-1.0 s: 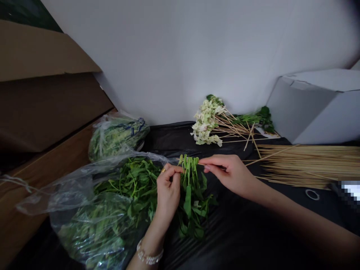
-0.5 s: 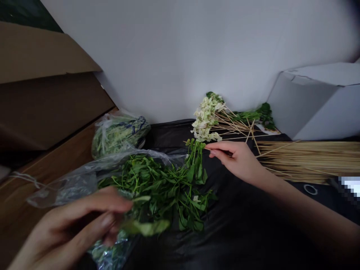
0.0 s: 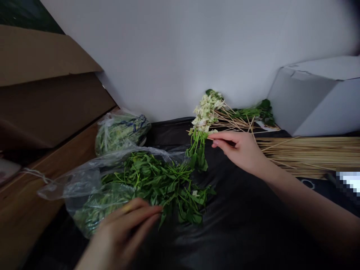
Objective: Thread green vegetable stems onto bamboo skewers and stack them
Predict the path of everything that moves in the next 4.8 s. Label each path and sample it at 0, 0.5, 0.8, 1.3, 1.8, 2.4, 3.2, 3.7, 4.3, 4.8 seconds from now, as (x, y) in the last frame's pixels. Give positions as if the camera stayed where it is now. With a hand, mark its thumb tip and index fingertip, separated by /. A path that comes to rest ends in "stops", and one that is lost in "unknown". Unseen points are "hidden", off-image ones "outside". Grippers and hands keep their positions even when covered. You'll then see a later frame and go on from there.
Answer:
bamboo skewer loaded with green stems: (200, 137) (204, 137) (203, 136) (198, 143) (194, 150) (193, 150) (193, 151) (179, 143) (252, 107) (247, 105)
leafy green stem: hidden hidden (193, 191) (180, 154) (183, 156) (184, 157) (186, 157) hidden hidden hidden
left hand: (165, 210)/(173, 206) (189, 189)/(189, 190) (192, 190)/(195, 192) (181, 150)/(179, 147) (182, 153)/(182, 150) (184, 154)/(182, 151) (188, 157)/(186, 147) (179, 152)/(176, 147) (192, 157)/(190, 151) (190, 156)/(190, 153)
right hand: (217, 141)/(208, 137) (219, 141)/(208, 137) (219, 140)/(208, 136) (214, 145)/(203, 143) (212, 153)/(200, 151) (211, 154)/(199, 152) (209, 155)/(198, 155) (220, 142)/(215, 146) (251, 125)/(245, 120) (252, 155)/(247, 153)

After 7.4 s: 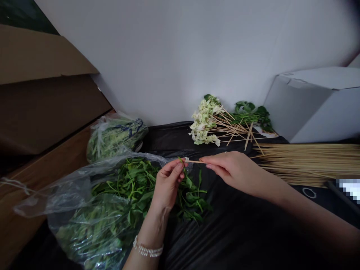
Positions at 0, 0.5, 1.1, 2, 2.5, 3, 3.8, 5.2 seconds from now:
bamboo skewer: (198, 162) (198, 163) (196, 164) (207, 165) (212, 175) (208, 172) (204, 163) (198, 163)
leafy green stem: (188, 174) (188, 173) (187, 174) (201, 175) (199, 180) (199, 181) hidden hidden
leafy green stem: hidden hidden hidden hidden (178, 177) (168, 174) (181, 176) (180, 175)
left hand: (184, 164)/(184, 159) (185, 165)/(186, 160) (186, 166)/(185, 163) (179, 169)/(182, 168) (176, 178)/(179, 174) (166, 166)/(166, 158) (180, 165)/(177, 160) (181, 165)/(180, 157)
right hand: (210, 166)/(199, 164) (209, 166)/(198, 164) (208, 168)/(198, 166) (219, 165)/(211, 168) (225, 171)/(221, 178) (219, 169)/(215, 174) (216, 164)/(209, 166) (211, 165)/(200, 164)

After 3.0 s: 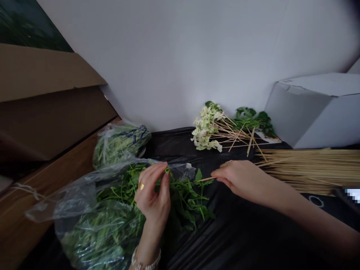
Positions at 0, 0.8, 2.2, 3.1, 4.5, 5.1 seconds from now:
bamboo skewer: (210, 178) (205, 170) (200, 169) (197, 176) (230, 133) (227, 139)
leafy green stem: (170, 181) (183, 183) (182, 182) (184, 185) (214, 146) (212, 149)
left hand: (168, 173)/(168, 165) (181, 172)/(179, 166) (182, 172)/(182, 164) (184, 175)/(183, 172) (174, 172)/(175, 164) (186, 190)/(188, 185)
right hand: (220, 176)/(216, 181) (217, 171)/(210, 172) (212, 172)/(202, 170) (205, 179)/(197, 181) (237, 141)/(229, 140) (233, 146)/(225, 144)

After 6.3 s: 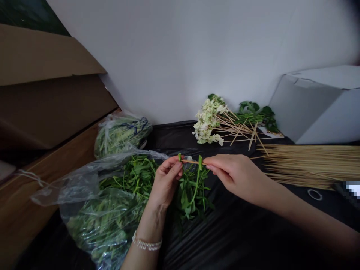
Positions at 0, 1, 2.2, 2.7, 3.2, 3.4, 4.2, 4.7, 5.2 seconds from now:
bamboo skewer: (197, 163) (197, 162) (201, 163) (238, 123) (247, 114) (240, 120) (233, 126) (200, 160) (199, 161)
leafy green stem: (198, 180) (199, 179) (199, 177) (222, 138) (229, 127) (224, 133) (219, 139) (201, 174) (200, 174)
leafy green stem: (183, 176) (182, 179) (193, 177) (213, 137) (225, 126) (220, 131) (216, 137) (196, 172) (196, 172)
leafy green stem: hidden hidden hidden hidden hidden (183, 163) (182, 164) (182, 169) (183, 173)
left hand: (183, 164)/(181, 159) (181, 163)/(181, 158) (193, 170)/(194, 164) (180, 164)/(179, 171) (158, 159)/(143, 147) (181, 165)/(185, 160) (179, 162)/(179, 159) (180, 162)/(179, 156) (182, 163)/(181, 158)
right hand: (211, 167)/(203, 168) (210, 166)/(202, 167) (210, 166)/(202, 166) (246, 129)/(237, 126) (256, 122)/(245, 119) (249, 126)/(240, 124) (241, 133)/(232, 130) (212, 164)/(203, 163) (211, 164)/(202, 164)

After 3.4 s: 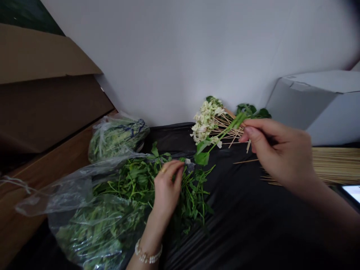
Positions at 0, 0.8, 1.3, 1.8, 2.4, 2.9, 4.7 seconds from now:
bamboo skewer: (240, 123) (234, 129) (199, 164) (198, 164) (198, 165) (198, 166) (219, 143)
leafy green stem: (224, 136) (219, 142) (200, 178) (199, 178) (199, 178) (198, 179) hidden
leafy green stem: (220, 133) (216, 140) (196, 176) (195, 176) (195, 177) (194, 178) hidden
leafy green stem: (182, 167) (180, 167) (180, 173) (182, 177) (182, 178) (184, 181) (201, 156)
left hand: (180, 168)/(184, 164) (177, 165)/(178, 162) (179, 165)/(177, 159) (181, 167)/(179, 161) (181, 167)/(180, 162) (185, 169)/(184, 166) (170, 163)/(171, 160)
right hand: (250, 129)/(240, 126) (242, 136)/(232, 133) (212, 167)/(203, 166) (211, 168)/(201, 168) (211, 169)/(201, 168) (209, 171)/(201, 172) (228, 149)/(218, 144)

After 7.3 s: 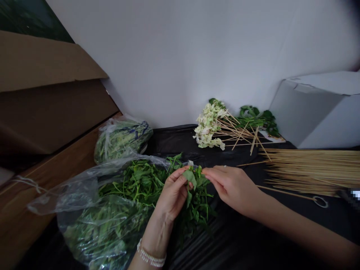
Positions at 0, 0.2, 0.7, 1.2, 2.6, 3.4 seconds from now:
bamboo skewer: (202, 173) (205, 161) (225, 141) (222, 144) (204, 168) (202, 170)
leafy green stem: (189, 181) (187, 181) (202, 159) (200, 163) hidden hidden
left hand: (191, 174)/(189, 169) (186, 171)/(187, 168) (181, 170)/(185, 168) (179, 185)/(187, 188) (183, 169)/(181, 166) (184, 170)/(184, 166)
right hand: (210, 176)/(200, 176) (215, 167)/(207, 165) (233, 147)/(225, 144) (231, 149)/(220, 147) (216, 172)/(206, 173) (214, 173)/(204, 175)

